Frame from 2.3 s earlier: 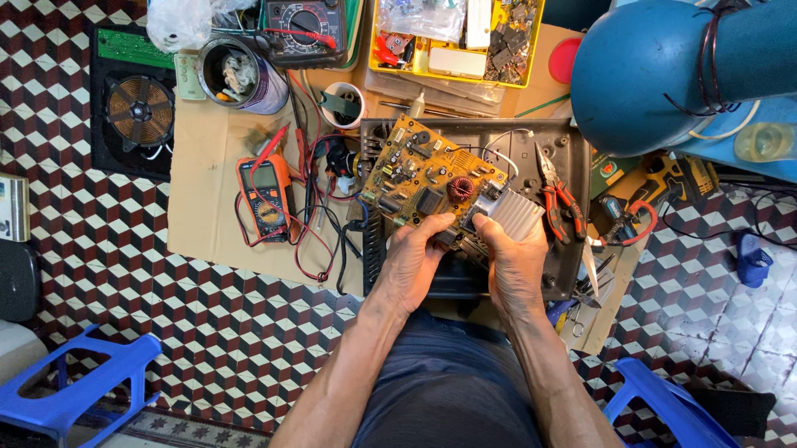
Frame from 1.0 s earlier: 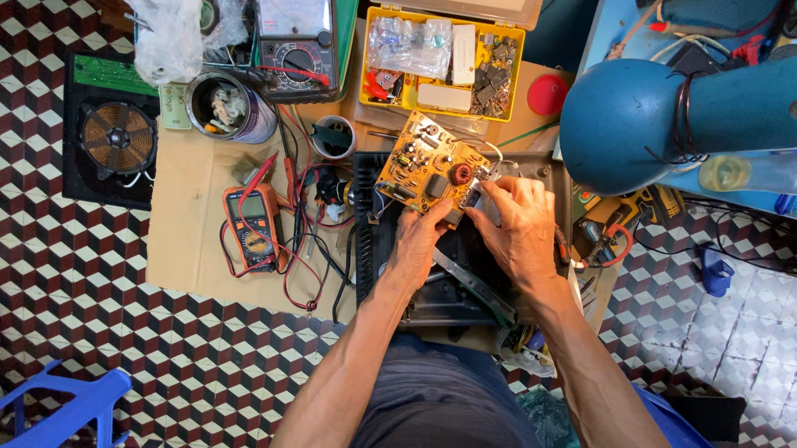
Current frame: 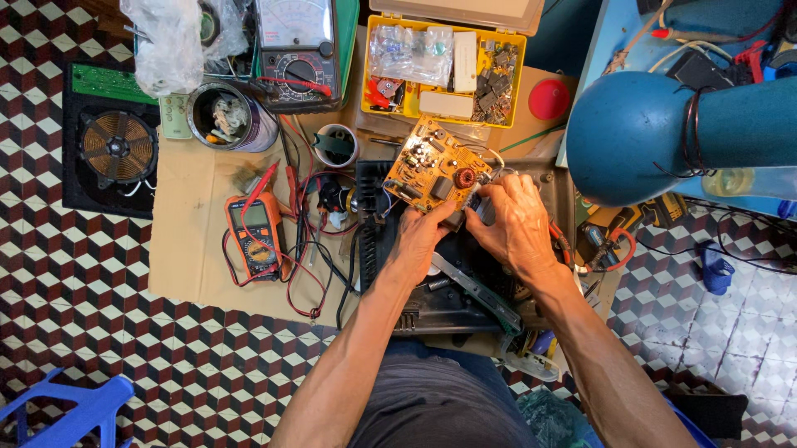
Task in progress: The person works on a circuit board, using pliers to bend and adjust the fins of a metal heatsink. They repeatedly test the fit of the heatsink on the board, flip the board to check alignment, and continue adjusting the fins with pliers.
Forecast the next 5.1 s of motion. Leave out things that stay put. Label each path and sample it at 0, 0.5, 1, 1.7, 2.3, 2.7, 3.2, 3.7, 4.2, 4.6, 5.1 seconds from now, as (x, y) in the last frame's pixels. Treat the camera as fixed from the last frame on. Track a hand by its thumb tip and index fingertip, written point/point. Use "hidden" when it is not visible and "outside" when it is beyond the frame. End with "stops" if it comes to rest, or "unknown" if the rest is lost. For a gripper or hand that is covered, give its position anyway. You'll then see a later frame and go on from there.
red-handled needle-nose pliers: (555, 233) (555, 233) (555, 233) (545, 219) (559, 267) (549, 262) (563, 255) (553, 255) (545, 255) (546, 255) (541, 268)
small black component with metal legs: hidden (512, 213) (544, 244) (540, 209) (528, 206) (522, 205) (530, 189) (520, 194) (513, 200) (512, 204) (518, 195)
left hand: (449, 206)/(446, 193) (426, 213)/(425, 198) (547, 255)/(542, 240) (537, 226)/(533, 213) (524, 211)/(524, 201) (512, 210)/(517, 201) (521, 195)/(529, 184) (516, 190)/(515, 182) (519, 193)/(519, 188) (521, 196)/(520, 187) (505, 198)/(515, 193)
right hand: (470, 213)/(482, 192) (514, 212)/(517, 203) (558, 244)/(547, 238) (545, 233)/(554, 214) (556, 279)/(540, 271) (549, 280)/(554, 250) (561, 276)/(562, 239) (553, 275)/(550, 242) (548, 276)/(543, 244) (549, 275)/(541, 246) (557, 273)/(526, 280)

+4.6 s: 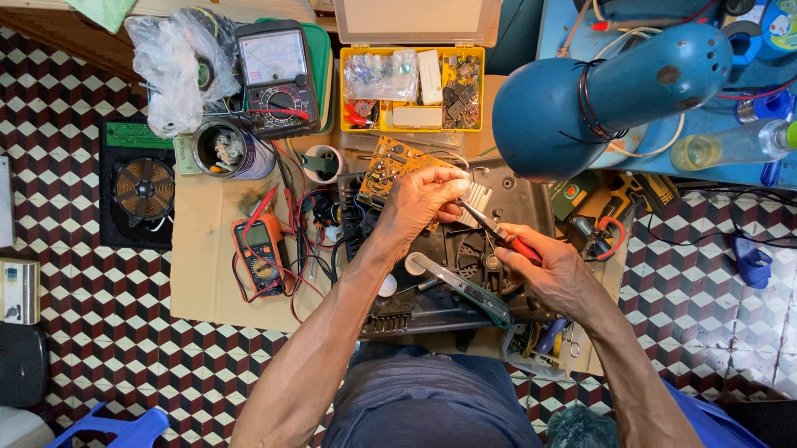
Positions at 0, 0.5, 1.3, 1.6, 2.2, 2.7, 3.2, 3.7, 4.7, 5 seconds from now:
red-handled needle-nose pliers: (503, 239) (493, 247) (487, 247) (487, 247) (488, 246) (504, 240) stops
small black component with metal legs: (460, 193) (462, 184) (468, 180) (468, 179) (469, 177) (467, 176) (469, 182) stops
right hand: (503, 254)/(497, 230) (503, 248)/(478, 258) (503, 243)/(475, 257) (502, 244)/(476, 259) (502, 244)/(476, 258) (494, 248)/(488, 252) (502, 249)/(506, 223) (501, 250)/(506, 226) stops

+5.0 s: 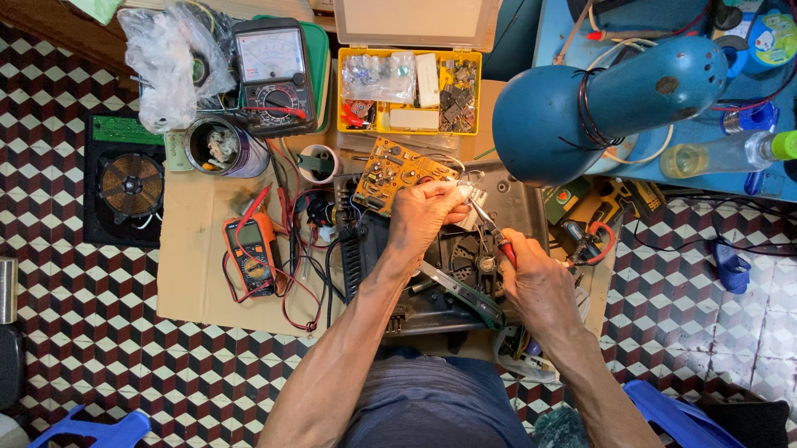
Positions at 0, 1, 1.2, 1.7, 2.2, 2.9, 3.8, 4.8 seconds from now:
small black component with metal legs: (466, 189) (467, 191) (467, 191) (469, 190) (468, 187) (468, 188) (473, 192) (469, 208)
right hand: (504, 260)/(505, 233) (509, 256)/(508, 226) (512, 256)/(509, 227) (511, 258)/(511, 228) (512, 253)/(513, 226) (510, 253)/(513, 226) (517, 257)/(514, 231) (519, 266)/(510, 235)

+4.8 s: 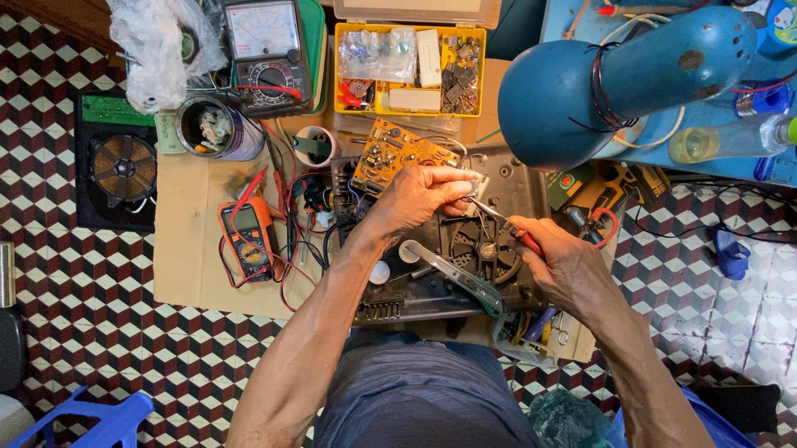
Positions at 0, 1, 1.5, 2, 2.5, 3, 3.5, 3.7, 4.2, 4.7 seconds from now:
red-handled needle-nose pliers: (516, 230) (510, 237) (511, 239) (508, 241) (510, 240) (509, 240) stops
small black component with metal legs: (471, 192) (468, 204) (469, 206) (467, 208) (468, 204) (460, 196) (459, 199) (460, 200) (461, 205) (461, 207)
left hand: (465, 186)/(477, 177) (466, 194)/(473, 192) (466, 198)/(475, 196) (464, 201)/(472, 197) (465, 199)/(468, 189) (452, 186)/(461, 190) (454, 188)/(463, 193) stops
right hand: (521, 251)/(513, 219) (508, 253)/(507, 243) (503, 253)/(521, 263) (501, 255)/(523, 271) (504, 255)/(524, 264) (507, 257)/(506, 241) (506, 256)/(502, 238) (504, 256)/(501, 238) (501, 260)/(499, 254) (503, 260)/(503, 259)

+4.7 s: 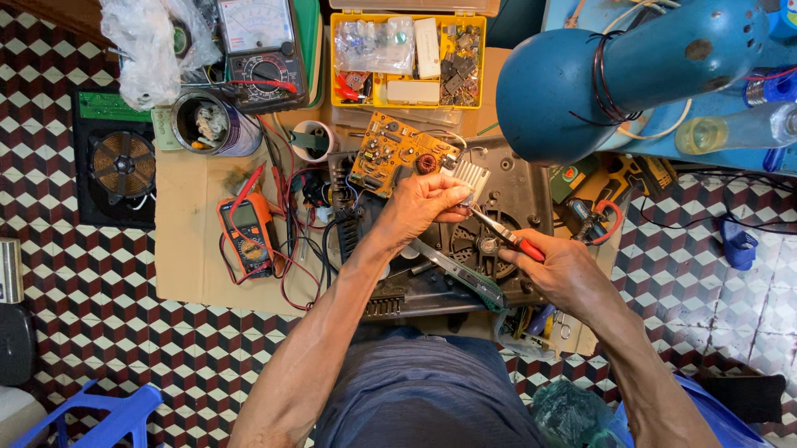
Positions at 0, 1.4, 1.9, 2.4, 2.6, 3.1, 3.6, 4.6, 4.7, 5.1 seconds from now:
red-handled needle-nose pliers: (511, 238) (504, 219) (518, 217) (514, 219) (512, 219) (514, 217) (509, 225) (509, 228) stops
small black component with metal legs: (464, 200) (475, 160) (479, 160) (476, 165) (475, 165) (475, 164) (478, 166) stops
left hand: (463, 189)/(471, 189) (469, 160)/(473, 154) (474, 163)/(473, 158) (471, 165)/(471, 162) (469, 165)/(469, 162) (470, 165)/(470, 162) (473, 172)/(475, 162) (483, 178)/(485, 165) (481, 179)/(482, 166) (479, 178)/(476, 166)
right hand: (508, 254)/(508, 252) (498, 233)/(503, 219) (512, 230)/(519, 207) (519, 240)/(517, 204) (519, 242)/(517, 204) (516, 235)/(519, 203) (504, 237)/(485, 243) (510, 235)/(495, 251) (509, 234)/(493, 253) (503, 236)/(486, 253)

